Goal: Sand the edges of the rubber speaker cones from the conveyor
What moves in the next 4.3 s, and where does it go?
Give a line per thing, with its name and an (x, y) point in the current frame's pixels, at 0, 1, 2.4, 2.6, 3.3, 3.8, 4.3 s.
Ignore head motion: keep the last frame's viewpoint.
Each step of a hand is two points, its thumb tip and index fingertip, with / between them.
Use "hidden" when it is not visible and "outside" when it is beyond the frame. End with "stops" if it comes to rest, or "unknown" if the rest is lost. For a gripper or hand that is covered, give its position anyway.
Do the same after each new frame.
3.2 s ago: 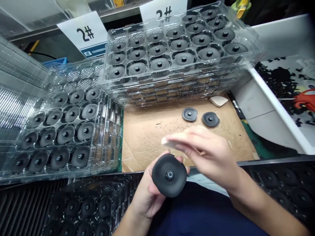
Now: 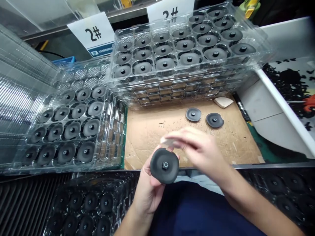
black rubber speaker cone: (165, 166) (162, 169) (170, 172) (159, 170) (161, 165) (169, 168) hidden
white wedge-shaped sanding pad: (169, 142) (160, 182) (157, 160) (179, 154) (165, 179) (170, 158) (176, 141)
left hand: (157, 180)/(161, 149) (156, 179)/(161, 150) (161, 180)/(163, 150) (146, 186)/(154, 152) (166, 174)/(161, 151) (164, 179)/(166, 148) unknown
right hand: (175, 148)/(162, 148) (172, 183)/(155, 179) (177, 164)/(158, 164) (182, 153)/(174, 151) (163, 176)/(151, 173) (185, 165)/(170, 164) (180, 144)/(167, 144)

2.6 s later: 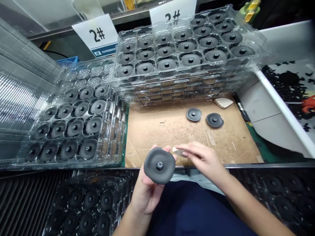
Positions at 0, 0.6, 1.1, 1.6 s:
black rubber speaker cone: (159, 165) (162, 161) (169, 164) hidden
white wedge-shaped sanding pad: (179, 152) (165, 174) (170, 153) (176, 138)
left hand: (147, 180)/(155, 149) (166, 169)/(162, 148) (164, 173)/(166, 146) unknown
right hand: (182, 152)/(174, 149) (164, 170)/(152, 168) (184, 160)/(171, 160) (180, 141)/(167, 141)

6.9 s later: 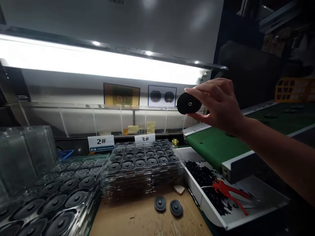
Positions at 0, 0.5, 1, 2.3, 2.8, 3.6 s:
black rubber speaker cone: (189, 104) (192, 103) outside outside outside outside
white wedge-shaped sanding pad: hidden outside outside (129, 227) (137, 212) outside
right hand: (189, 111)/(186, 91) (190, 115)/(182, 84) outside (128, 234)/(120, 232) (144, 227)/(134, 228) outside

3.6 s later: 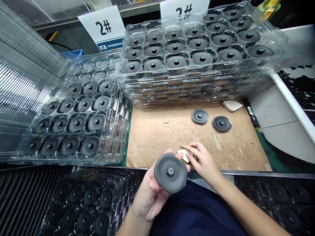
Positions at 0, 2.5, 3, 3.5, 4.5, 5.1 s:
black rubber speaker cone: (170, 172) (177, 184) (179, 183) (172, 172) (165, 163) (165, 161)
white wedge-shaped sanding pad: (184, 155) (192, 167) (182, 169) (177, 155) (181, 154) (184, 173)
left hand: (155, 185)/(169, 154) (160, 195)/(177, 162) (174, 193)/(179, 161) (166, 193)/(162, 153) (166, 180)/(157, 149) (172, 175)/(155, 147)
right hand: (188, 153)/(181, 148) (195, 163)/(188, 158) (185, 176)/(167, 173) (184, 157)/(171, 158) (184, 155)/(175, 153) (181, 167)/(171, 165)

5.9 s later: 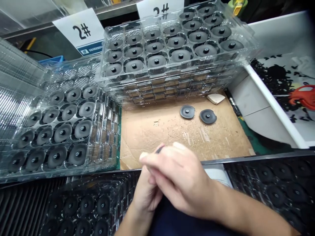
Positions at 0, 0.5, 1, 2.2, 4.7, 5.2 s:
black rubber speaker cone: (160, 165) (166, 170) (161, 161) (155, 158) (161, 165) (159, 167)
white wedge-shaped sanding pad: (144, 157) (171, 158) (186, 157) (187, 161) (165, 151) (180, 145)
right hand: (161, 171)/(147, 166) (187, 159)/(168, 162) (189, 154)/(183, 150) (189, 158)/(182, 155) (174, 153)/(162, 154) (179, 150)/(170, 146)

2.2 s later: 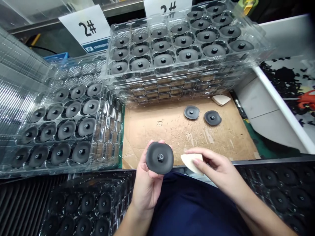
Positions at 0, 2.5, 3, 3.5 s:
black rubber speaker cone: (160, 157) (166, 165) (165, 168) (161, 162)
white wedge-shaped sanding pad: (192, 162) (171, 151) (187, 146) (168, 153)
left hand: (164, 169)/(152, 143) (156, 176)/(159, 147) (158, 181)/(162, 148) (159, 173)/(155, 146)
right hand: (194, 159)/(186, 155) (181, 153)/(168, 154) (186, 151)/(176, 146) (175, 157)/(163, 155)

